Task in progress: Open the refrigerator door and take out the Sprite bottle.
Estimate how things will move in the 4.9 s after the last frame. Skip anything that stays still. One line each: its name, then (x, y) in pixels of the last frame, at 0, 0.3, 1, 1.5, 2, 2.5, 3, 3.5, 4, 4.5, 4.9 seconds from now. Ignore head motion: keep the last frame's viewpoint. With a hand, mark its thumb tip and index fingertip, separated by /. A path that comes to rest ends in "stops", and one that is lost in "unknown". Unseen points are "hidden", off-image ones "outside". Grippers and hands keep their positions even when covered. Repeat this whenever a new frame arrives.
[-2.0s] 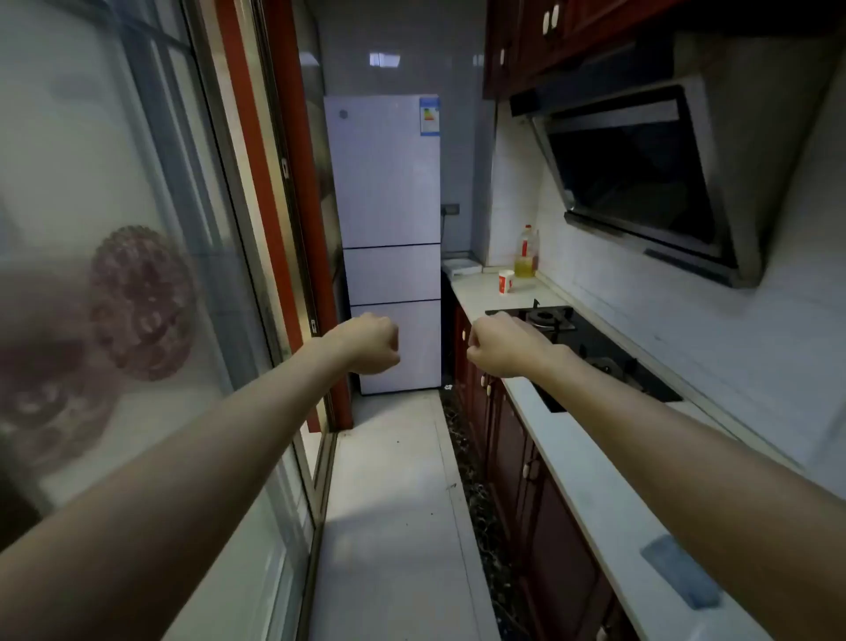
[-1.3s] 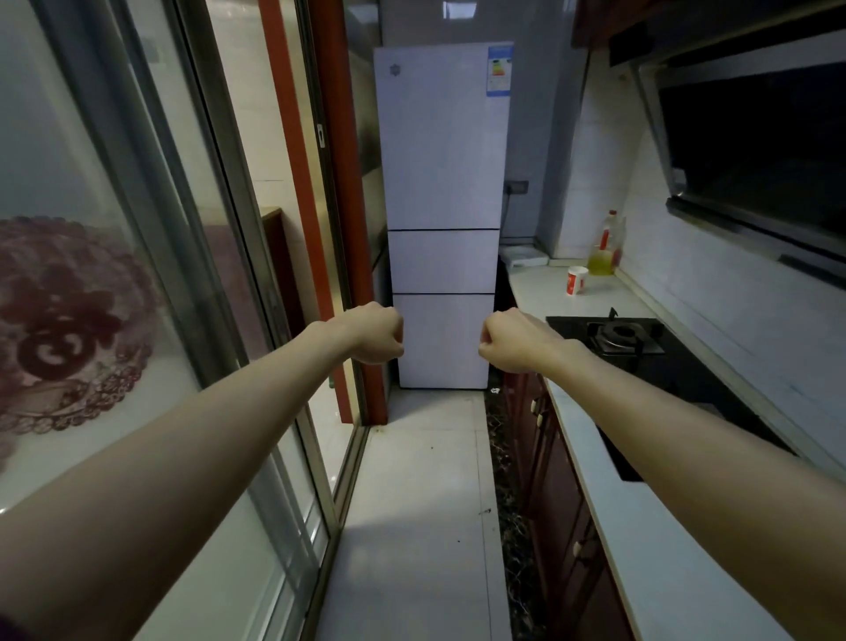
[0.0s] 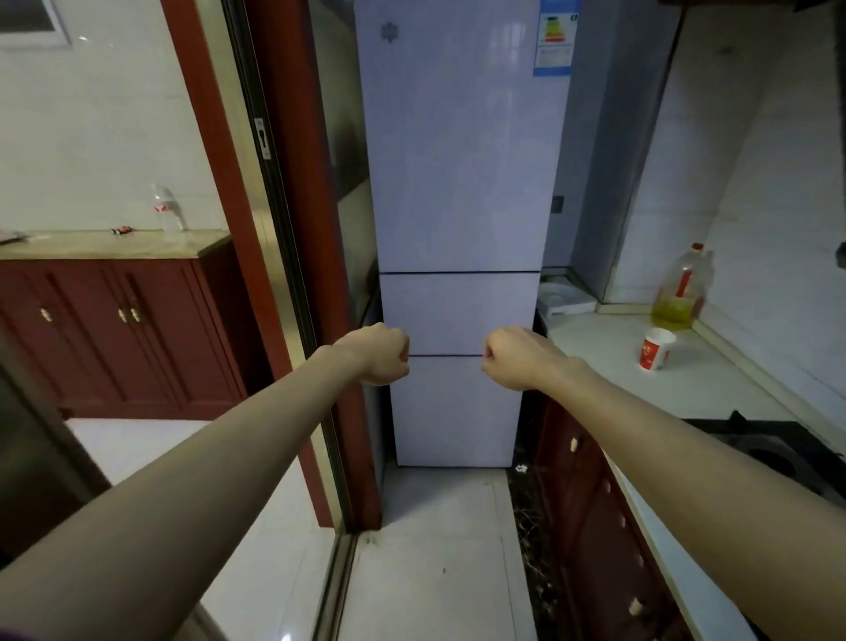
white upper refrigerator door: (463, 130) (463, 130) (463, 130) (463, 130) (417, 166) (421, 169) (419, 169) (437, 173) (474, 163) (519, 162) (541, 139)
left hand: (405, 362)/(399, 361) (413, 327)/(406, 326) (402, 258)/(396, 261) (385, 259)/(379, 265) (377, 260)/(370, 266) (381, 267)/(372, 274) (375, 270)/(382, 274) (400, 270)/(417, 279) (441, 288)/(451, 298) (462, 275)/(476, 270) (488, 231)/(499, 231)
right hand: (494, 358)/(503, 366) (478, 314)/(488, 319) (449, 245)/(455, 250) (401, 247)/(405, 250) (385, 248)/(384, 245) (373, 238)/(367, 234) (390, 269)/(391, 274) (417, 282)/(422, 287) (445, 294)/(445, 294) (465, 277)/(469, 269) (489, 231)/(496, 239)

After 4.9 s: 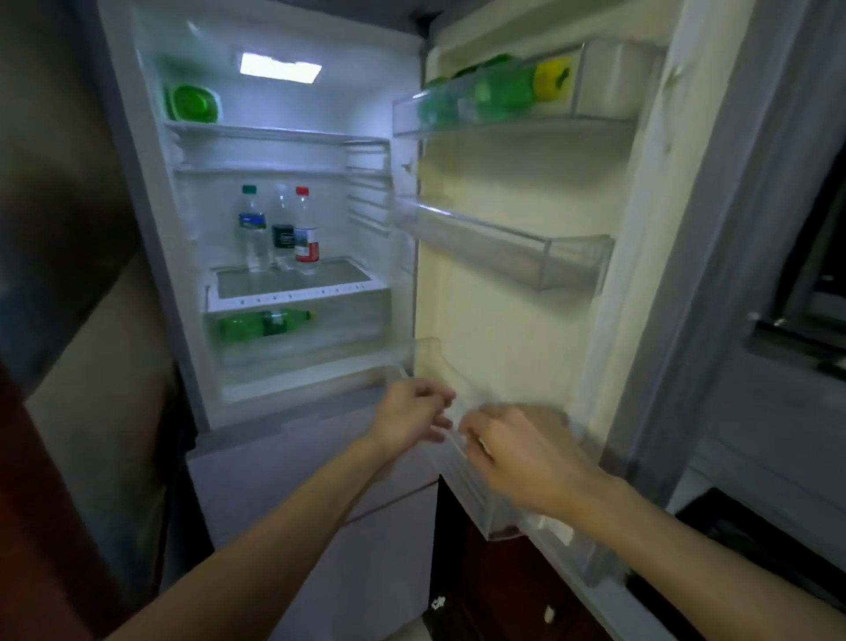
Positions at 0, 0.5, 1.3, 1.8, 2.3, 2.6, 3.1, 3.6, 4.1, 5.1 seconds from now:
white upper refrigerator door: (542, 251) (581, 233) (588, 219) (584, 219) (564, 218) (544, 211) (429, 214) (341, 235) (319, 258) (318, 216)
green Sprite bottle: (486, 92) (486, 92) (534, 112) (520, 88) outside (319, 2) (180, 254) (136, 417) (175, 428) (366, 377)
yellow bottle cap: (553, 78) (553, 78) (585, 104) (584, 77) outside outside (60, 21) (33, 246) (108, 308) (355, 322)
left hand: (433, 404)/(454, 401) (551, 266)/(576, 220) (559, 69)/(589, 80) (562, 94)/(575, 82) outside outside (132, 74)/(146, 98) (80, 263)/(90, 303) (136, 313)/(124, 324) (380, 348)/(366, 337)
right hand: (468, 431)/(471, 434) (590, 274)/(579, 259) (643, 73)/(628, 59) (624, 93)/(607, 85) (601, 95)/(587, 82) (511, 99)/(512, 88) (272, 169)/(280, 147) (199, 335)/(190, 303) (220, 326)/(155, 279) (375, 323)/(359, 313)

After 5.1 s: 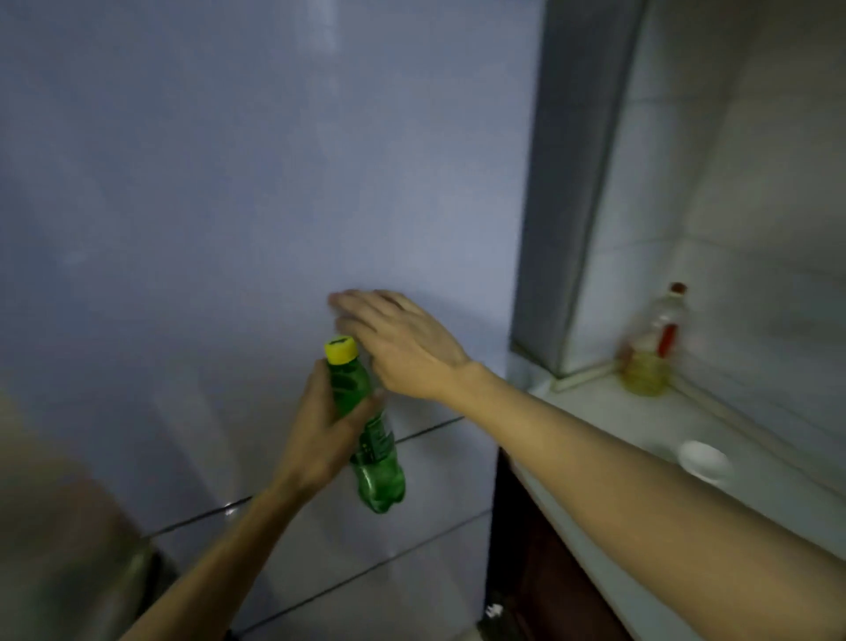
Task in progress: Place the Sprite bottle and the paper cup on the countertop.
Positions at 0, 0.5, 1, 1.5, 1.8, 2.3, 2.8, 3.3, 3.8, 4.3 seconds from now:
white upper refrigerator door: (278, 172) (448, 347) (448, 347) (448, 347) (448, 347) hidden hidden hidden hidden hidden
green Sprite bottle: (368, 430) (580, 435) (631, 449) (623, 439) (644, 431) (838, 526) outside hidden hidden hidden
yellow bottle cap: (341, 349) (578, 366) (642, 397) (630, 399) (662, 394) outside outside hidden hidden hidden
red and white paper cup: (703, 465) (703, 465) (703, 465) (683, 448) (712, 450) outside hidden hidden hidden hidden
left hand: (382, 393)/(359, 374) (605, 412)/(589, 385) (660, 433)/(640, 413) (648, 427)/(627, 412) (676, 424)/(656, 406) outside outside unknown
right hand: (372, 351)/(349, 330) (641, 392)/(637, 359) (709, 474)/(724, 447) (663, 461)/(694, 430) (692, 459)/(729, 434) outside unknown

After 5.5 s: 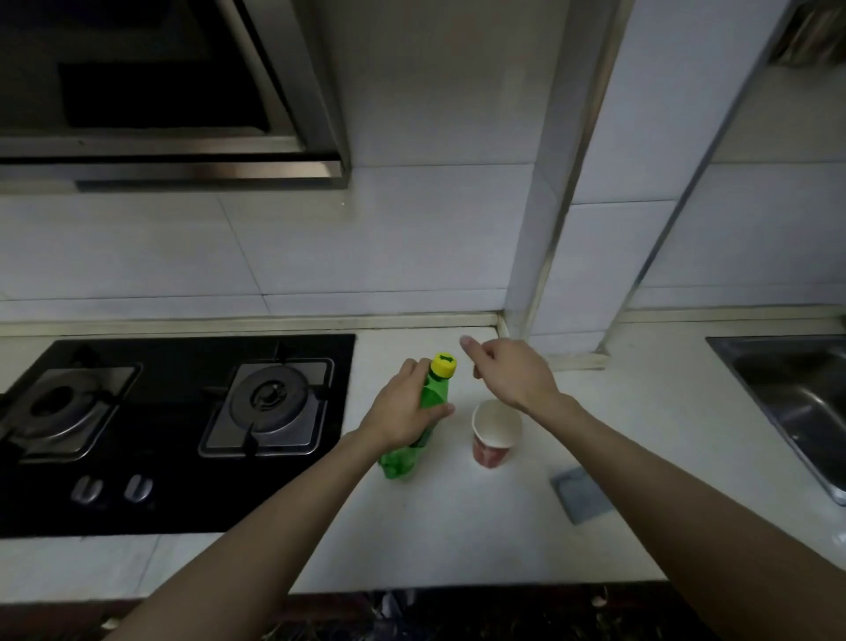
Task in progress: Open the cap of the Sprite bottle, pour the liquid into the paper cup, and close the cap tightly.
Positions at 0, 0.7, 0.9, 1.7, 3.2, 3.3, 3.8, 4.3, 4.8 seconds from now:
green Sprite bottle: (416, 420) (431, 391) (440, 384) (452, 389) (448, 430) (447, 428) (436, 449) (434, 453) (423, 451)
yellow bottle cap: (444, 365) (499, 341) (503, 331) (515, 337) (513, 361) (512, 360) (512, 383) (530, 380) (531, 383)
left hand: (454, 403)/(437, 376) (467, 401)/(448, 356) (473, 395)/(455, 355) (483, 402)/(472, 360) (479, 443)/(472, 406) (479, 441)/(469, 404) (473, 459)/(460, 418) (460, 466)/(445, 426) (453, 469)/(441, 431)
right hand: (464, 335)/(481, 378) (495, 311)/(502, 323) (500, 303)/(513, 329) (509, 308)/(518, 328) (513, 369)/(499, 349) (507, 363)/(493, 347) (508, 387)/(505, 379) (527, 390)/(519, 378) (527, 393)/(518, 381)

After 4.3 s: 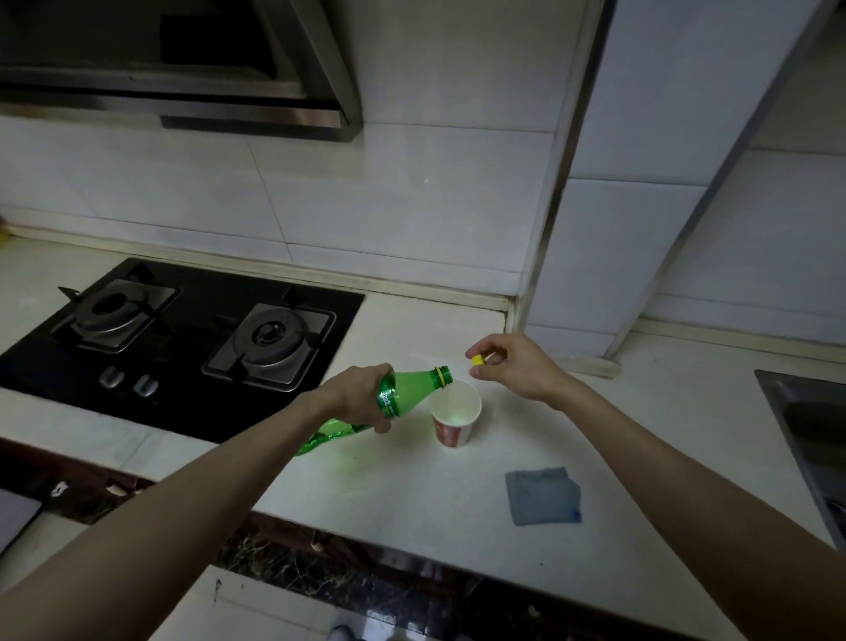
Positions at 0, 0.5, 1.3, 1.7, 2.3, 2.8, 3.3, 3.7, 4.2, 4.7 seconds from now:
green Sprite bottle: (366, 410) (356, 405) (349, 401) (382, 390) (360, 382) (345, 360) (363, 346) (381, 332) (398, 316) (410, 313)
yellow bottle cap: (477, 359) (481, 364) (480, 359) (461, 341) (420, 312) (408, 288) (431, 284) (446, 259) (460, 244) (469, 235)
left hand: (386, 428)/(388, 388) (379, 429)/(382, 391) (372, 424)/(378, 385) (404, 409)/(402, 363) (381, 400)/(392, 368) (373, 376)/(380, 342) (388, 366)/(399, 330) (402, 357)/(421, 318) (425, 337)/(441, 295) (437, 334)/(445, 291)
right hand: (470, 368)/(468, 355) (472, 372)/(470, 359) (471, 365)/(475, 355) (463, 350)/(459, 333) (424, 324)/(410, 303) (385, 266)/(409, 281) (413, 254)/(451, 279) (425, 243)/(466, 270) (446, 208)/(488, 249) (449, 210)/(495, 242)

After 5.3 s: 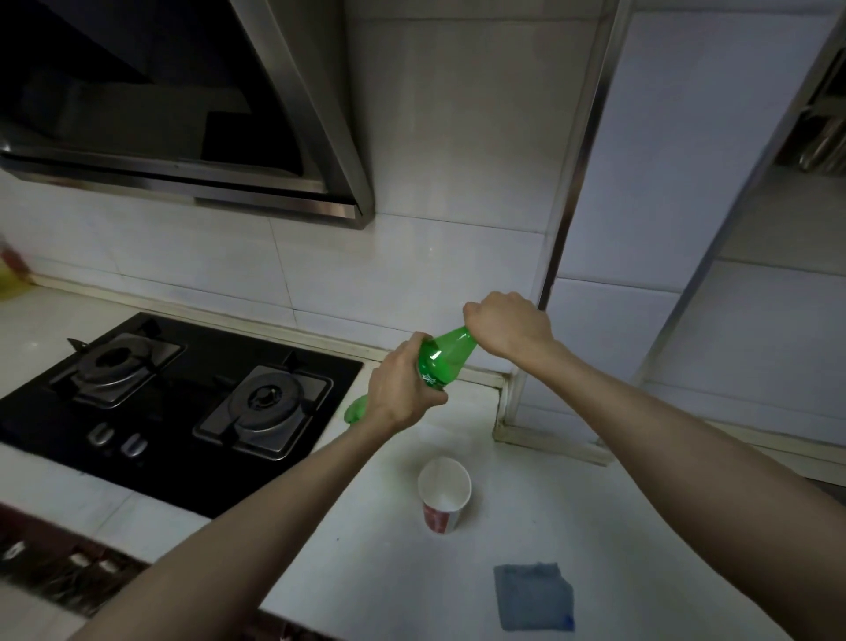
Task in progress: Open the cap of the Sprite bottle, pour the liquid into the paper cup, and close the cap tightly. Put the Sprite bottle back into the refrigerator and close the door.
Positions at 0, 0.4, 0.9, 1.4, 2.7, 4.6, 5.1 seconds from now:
green Sprite bottle: (414, 374) (411, 385) (355, 374) (96, 411) outside outside outside
yellow bottle cap: (477, 329) (452, 337) (360, 288) (74, 311) outside hidden hidden
left hand: (439, 393)/(431, 349) (435, 403)/(426, 359) (387, 368)/(357, 342) (138, 388)/(99, 376) outside outside outside
right hand: (473, 305)/(486, 333) (455, 304)/(475, 334) (376, 321)/(382, 332) (104, 362)/(105, 357) outside unknown

